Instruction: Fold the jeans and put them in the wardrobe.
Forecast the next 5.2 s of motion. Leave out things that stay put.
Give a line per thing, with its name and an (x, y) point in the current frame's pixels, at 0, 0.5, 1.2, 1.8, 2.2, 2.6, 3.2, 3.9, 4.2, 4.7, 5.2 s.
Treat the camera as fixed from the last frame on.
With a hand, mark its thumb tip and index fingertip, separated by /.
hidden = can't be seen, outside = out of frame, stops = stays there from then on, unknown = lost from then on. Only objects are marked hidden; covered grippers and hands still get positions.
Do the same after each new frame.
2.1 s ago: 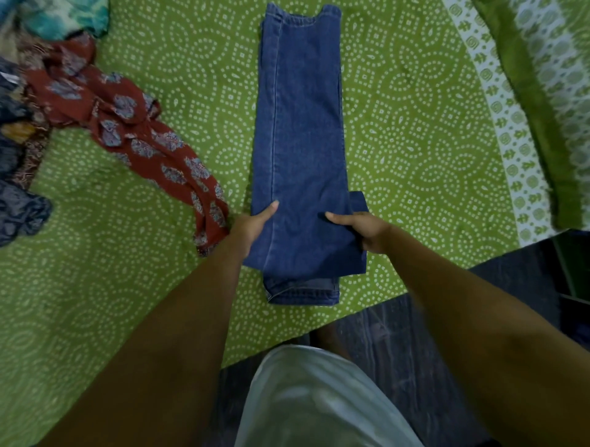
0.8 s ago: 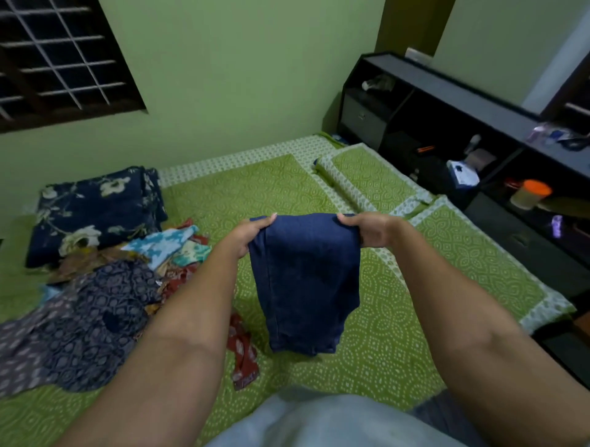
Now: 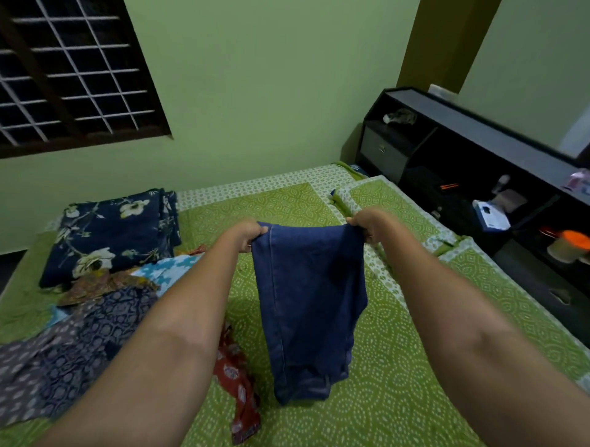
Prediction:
blue denim jeans: (309, 304) (302, 205) (307, 339) (305, 335) (305, 334) (302, 302) (301, 369) (295, 363) (295, 363) (299, 363) (316, 361)
left hand: (268, 229)/(270, 232) (265, 168)/(260, 176) (282, 400)/(276, 406) (279, 355)/(298, 345) (274, 358)/(290, 346) (295, 310)/(302, 309) (276, 354)/(275, 364) (288, 347)/(282, 332) (289, 347)/(279, 331) (287, 350)/(280, 362) (301, 341)/(298, 345)
right hand: (345, 218)/(353, 227) (347, 171)/(350, 184) (340, 408)/(340, 411) (346, 359)/(322, 352) (332, 356)/(320, 349) (325, 310)/(320, 313) (321, 350)/(326, 360) (298, 344)/(303, 328) (299, 344)/(307, 327) (313, 355)/(318, 360) (346, 348)/(338, 356)

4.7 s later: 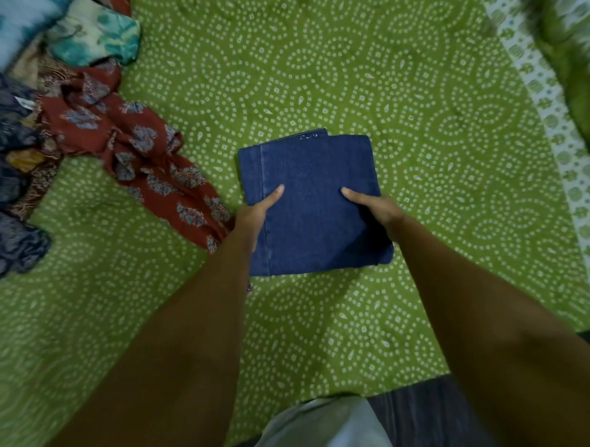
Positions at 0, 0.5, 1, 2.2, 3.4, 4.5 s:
blue denim jeans: (313, 205) (394, 248) hidden hidden hidden hidden
left hand: (292, 184)/(279, 200) (353, 190)/(331, 193) unknown
right hand: (342, 192)/(349, 198) (524, 217)/(462, 231) unknown

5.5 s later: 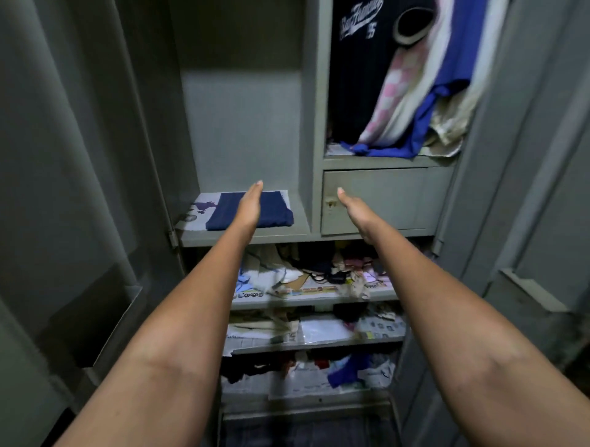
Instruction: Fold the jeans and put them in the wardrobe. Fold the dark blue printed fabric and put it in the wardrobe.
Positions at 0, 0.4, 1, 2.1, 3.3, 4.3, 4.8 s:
left hand: (266, 183)/(265, 189) (401, 203)/(396, 203) outside outside unknown
right hand: (340, 188)/(348, 198) (495, 238)/(489, 251) unknown

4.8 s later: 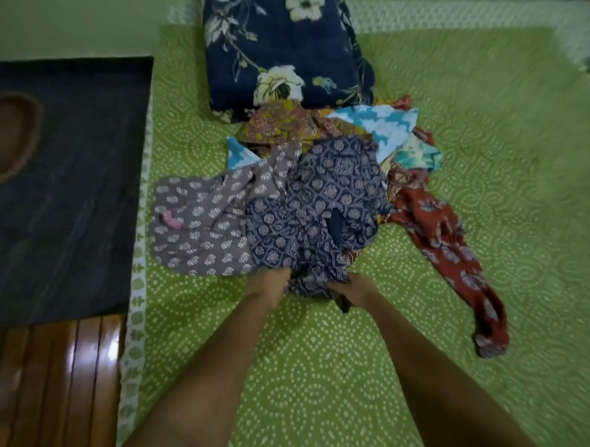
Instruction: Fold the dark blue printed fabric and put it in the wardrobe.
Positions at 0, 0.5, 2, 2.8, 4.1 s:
dark blue printed fabric: (318, 217) (366, 27) (413, 32) (380, 249) (390, 172)

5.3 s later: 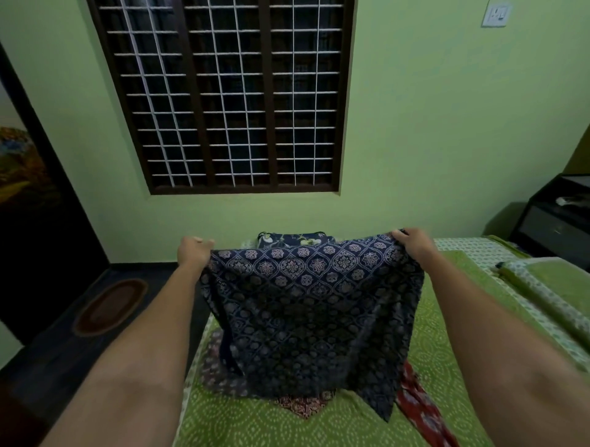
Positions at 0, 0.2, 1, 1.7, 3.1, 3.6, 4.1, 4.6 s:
dark blue printed fabric: (312, 313) (310, 328) (314, 313) (328, 232) (311, 249) (401, 322) outside outside
left hand: (212, 242)/(206, 249) (227, 249)/(206, 256) (222, 232)/(216, 239) (211, 117)/(223, 126) (322, 159)/(321, 160) (370, 224)/(367, 225) outside outside
right hand: (392, 229)/(395, 239) (395, 240)/(397, 245) (411, 226)/(422, 235) (487, 101)/(455, 87) (376, 236)/(352, 222) (490, 266)/(513, 272) outside outside

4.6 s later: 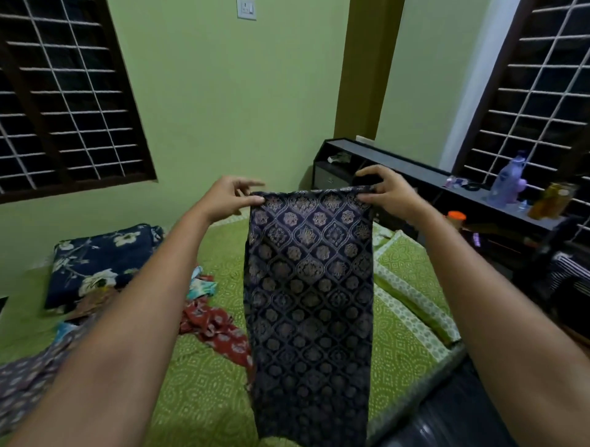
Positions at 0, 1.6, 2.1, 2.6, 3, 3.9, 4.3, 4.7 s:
dark blue printed fabric: (310, 313) (306, 290) (311, 305) (317, 324) (317, 324) (318, 332) (317, 330) (311, 321)
left hand: (261, 200)/(264, 188) (292, 347)/(297, 343) unknown
right hand: (357, 200)/(354, 187) (342, 349)/(335, 338) unknown

